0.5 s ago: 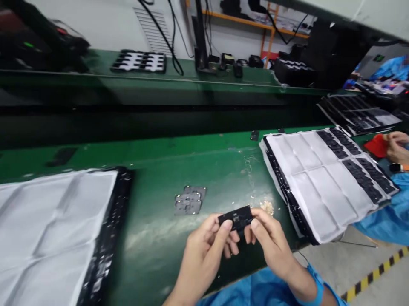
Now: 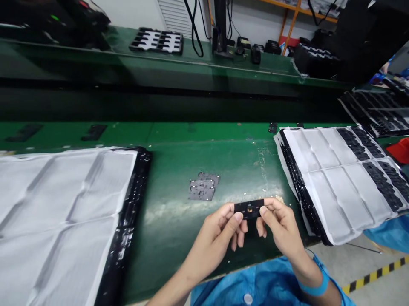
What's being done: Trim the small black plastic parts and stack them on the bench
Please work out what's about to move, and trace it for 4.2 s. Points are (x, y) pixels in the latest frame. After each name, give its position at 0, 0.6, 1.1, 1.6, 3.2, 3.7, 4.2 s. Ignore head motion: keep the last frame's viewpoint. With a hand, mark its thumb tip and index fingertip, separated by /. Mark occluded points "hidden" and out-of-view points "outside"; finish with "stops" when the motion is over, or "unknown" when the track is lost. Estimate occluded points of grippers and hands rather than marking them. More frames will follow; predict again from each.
small black plastic part: (249, 209) (241, 208) (240, 208) (246, 207) hidden hidden (236, 193)
right hand: (260, 205)/(256, 213) (249, 210)/(246, 212) (249, 203)/(243, 205) (250, 200)/(246, 207) unknown

